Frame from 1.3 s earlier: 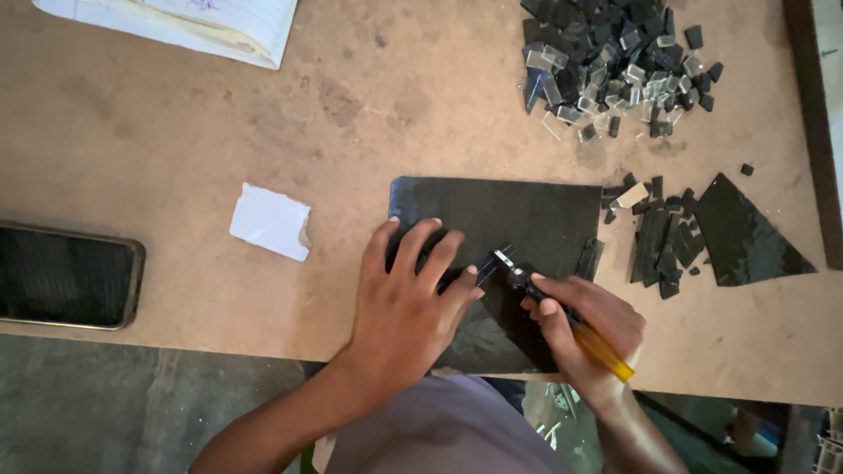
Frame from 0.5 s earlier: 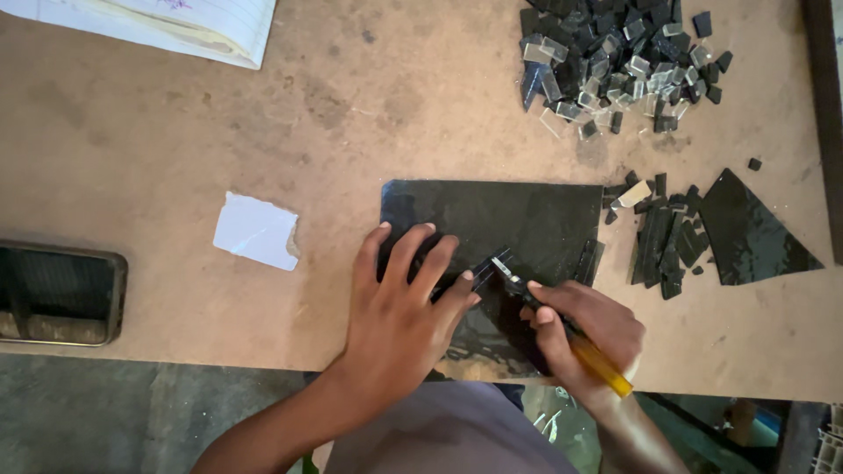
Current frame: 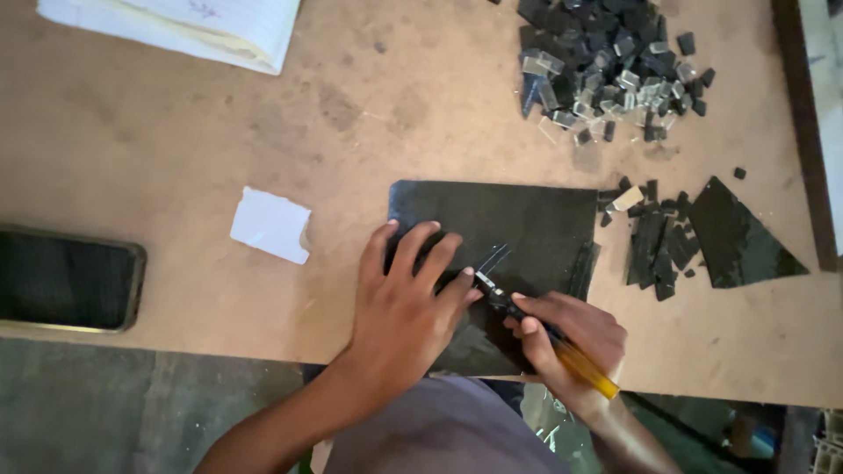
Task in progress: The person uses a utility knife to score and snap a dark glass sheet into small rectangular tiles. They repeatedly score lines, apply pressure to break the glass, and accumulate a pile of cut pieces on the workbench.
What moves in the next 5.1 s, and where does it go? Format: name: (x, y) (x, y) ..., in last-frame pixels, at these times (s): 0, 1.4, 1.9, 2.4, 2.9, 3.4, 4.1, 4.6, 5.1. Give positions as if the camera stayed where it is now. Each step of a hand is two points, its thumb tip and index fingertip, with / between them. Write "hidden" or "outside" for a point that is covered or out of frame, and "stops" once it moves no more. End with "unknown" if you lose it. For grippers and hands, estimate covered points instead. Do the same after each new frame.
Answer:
glass cutter with yellow handle: (545, 334) (571, 350) (565, 356) (574, 309) (589, 262) (599, 273) (609, 270) (726, 354) (663, 376)
narrow dark glass strip: (482, 266) (490, 290) (488, 284) (499, 209) (499, 198) (492, 205) (487, 199) hidden hidden
pair of thin dark glass strips: (582, 273) (582, 273) (582, 273) (582, 273) (582, 273) (582, 273) (582, 273) (582, 273) (545, 307)
left hand: (476, 298)/(467, 273) (474, 315)/(471, 298) (467, 305)/(478, 287) (483, 276)/(489, 217) (484, 271)/(492, 207) (476, 271)/(482, 210) (473, 263)/(476, 211) (559, 293)/(566, 236) (541, 333)/(577, 309)
right hand: (523, 316)/(522, 298) (576, 383)/(592, 346) (563, 375)/(582, 353) (587, 331)/(592, 301) (595, 272)/(601, 248) (609, 288)/(616, 266) (622, 293)/(632, 268) (728, 389)/(725, 352) (682, 404)/(676, 369)

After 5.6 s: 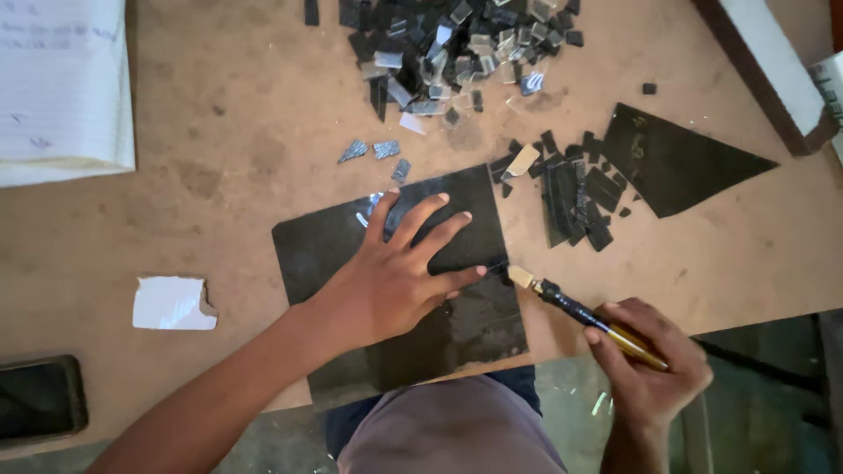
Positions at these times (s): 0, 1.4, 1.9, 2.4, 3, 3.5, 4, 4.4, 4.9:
glass cutter with yellow handle: (587, 317) (569, 303) (566, 302) (580, 322) (549, 310) (603, 338) (545, 325) (543, 324) (546, 332)
pair of thin dark glass strips: (479, 275) (482, 265) (484, 266) (489, 272) (489, 266) (494, 267) (491, 270) (496, 266) (497, 264)
left hand: (450, 297)/(481, 279) (468, 294)/(482, 264) (470, 292)/(483, 266) (472, 298)/(481, 267) (468, 299)/(475, 270) (475, 297)/(476, 262) (466, 303)/(469, 272) (466, 300)/(466, 272) (465, 303)/(471, 264)
right hand: (593, 326)/(616, 307) (543, 283)/(537, 265) (544, 285)/(533, 266) (552, 299)/(547, 283) (528, 294)/(517, 273) (557, 310)/(551, 296) (523, 312)/(514, 292) (522, 312)/(516, 293) (520, 318)/(517, 299)

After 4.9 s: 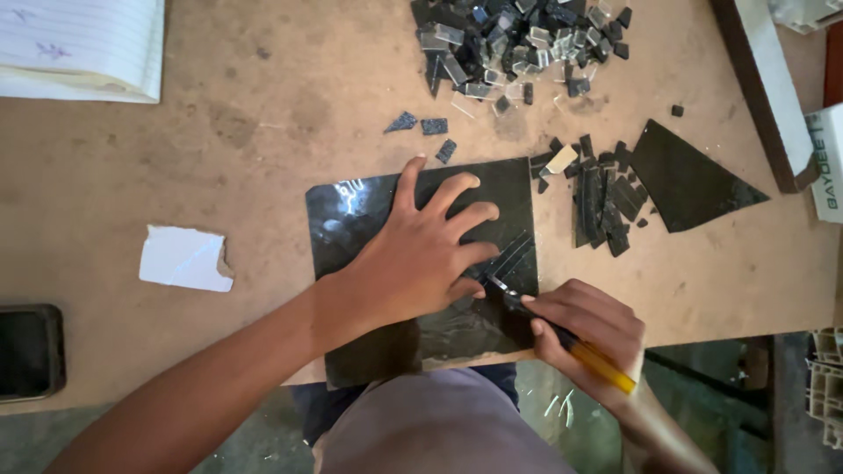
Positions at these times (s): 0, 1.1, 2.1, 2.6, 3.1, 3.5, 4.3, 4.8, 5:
glass cutter with yellow handle: (561, 334) (553, 331) (555, 339) (803, 257) (838, 262) (841, 299) (604, 419) (619, 406) (618, 400)
pair of thin dark glass strips: (501, 263) (508, 270) (508, 269) (463, 264) (463, 264) (463, 264) (463, 271) (465, 328) (467, 319)
left hand: (476, 297)/(486, 258) (476, 286)/(480, 268) (478, 287)/(481, 266) (523, 342)/(521, 304) (635, 467)/(694, 424) outside (500, 335)/(501, 308) (495, 362)/(503, 329) (486, 363)/(514, 334)
right hand: (535, 318)/(535, 298) (527, 307)/(527, 293) (534, 322)/(529, 304) (836, 285)/(796, 271) outside outside/(836, 299) (633, 455)/(616, 394) (628, 428)/(629, 405) (625, 446)/(619, 385)

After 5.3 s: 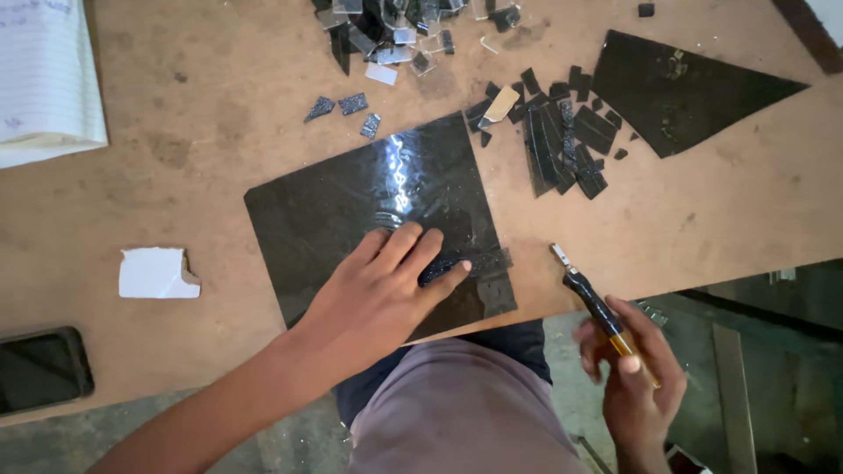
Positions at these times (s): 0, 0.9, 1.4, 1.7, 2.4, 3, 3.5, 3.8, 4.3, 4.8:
glass cutter with yellow handle: (603, 316) (563, 329) (582, 346) (579, 343) (569, 341) (572, 339) (564, 346) (569, 341) (586, 377) (561, 362)
pair of thin dark glass strips: (468, 269) (478, 264) (476, 266) (477, 267) (483, 267) (489, 281) (490, 274) (488, 273) (495, 279) (490, 288)
left hand: (416, 297)/(459, 262) (437, 303)/(463, 259) (443, 309)/(462, 266) (444, 309)/(462, 269) (441, 306)/(470, 265) (479, 289)/(472, 273) (450, 309)/(476, 272) (443, 310)/(474, 271) (446, 313)/(480, 276) (452, 312)/(482, 277)
right hand: (632, 356)/(616, 304) (565, 348)/(580, 331) (586, 356)/(600, 339) (579, 360)/(595, 344) (571, 358)/(582, 344) (580, 362)/(588, 348) (572, 368)/(582, 352) (572, 361)/(585, 349) (599, 384)/(598, 367) (570, 388)/(582, 371)

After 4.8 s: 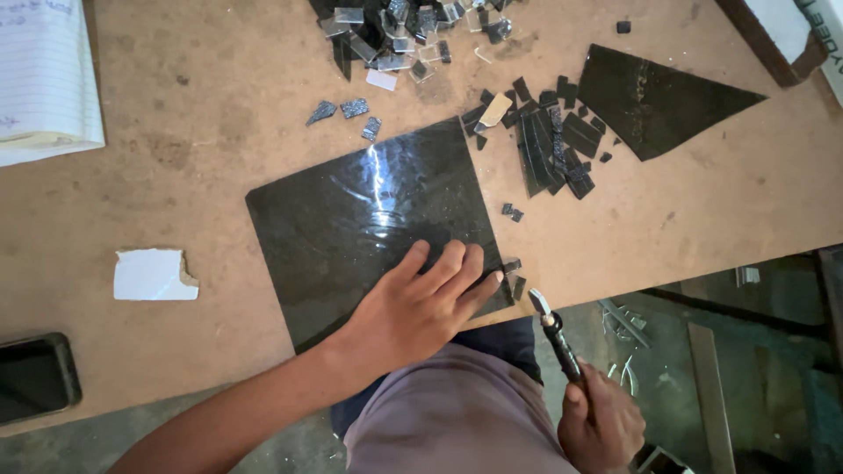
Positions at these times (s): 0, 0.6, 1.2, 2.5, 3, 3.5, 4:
glass cutter with yellow handle: (565, 355) (545, 346) (577, 320) (560, 321) (593, 323) (614, 315) (591, 314)
pair of thin dark glass strips: (495, 283) (463, 282) (494, 263) (506, 264) (520, 263) hidden hidden
left hand: (460, 306)/(490, 271) (429, 311)/(449, 266) (467, 290)/(467, 269) (445, 290)/(492, 259) (423, 251)/(462, 210) (448, 233)/(498, 211) (536, 205)/(517, 146)
right hand: (575, 380)/(585, 364) (556, 356)/(564, 336) (590, 337)/(596, 323) (571, 343)/(577, 328) (606, 347)/(613, 329) (631, 339)/(630, 321) (599, 337)/(608, 317)

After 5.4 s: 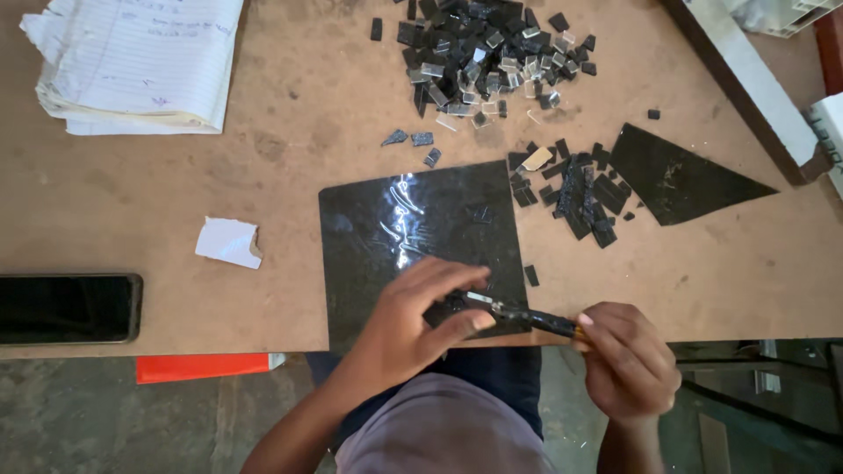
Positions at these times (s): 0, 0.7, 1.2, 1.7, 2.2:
glass cutter with yellow handle: (551, 323) (523, 313) (504, 314) (504, 324) (497, 313)
left hand: (485, 322)/(477, 273) (484, 309)/(480, 297) (471, 299)/(464, 299) (477, 317)/(472, 301) (473, 326)/(466, 297)
right hand: (572, 324)/(587, 310) (533, 326)/(528, 295) (497, 329)/(512, 298) (499, 335)/(518, 304) (495, 315)/(518, 299)

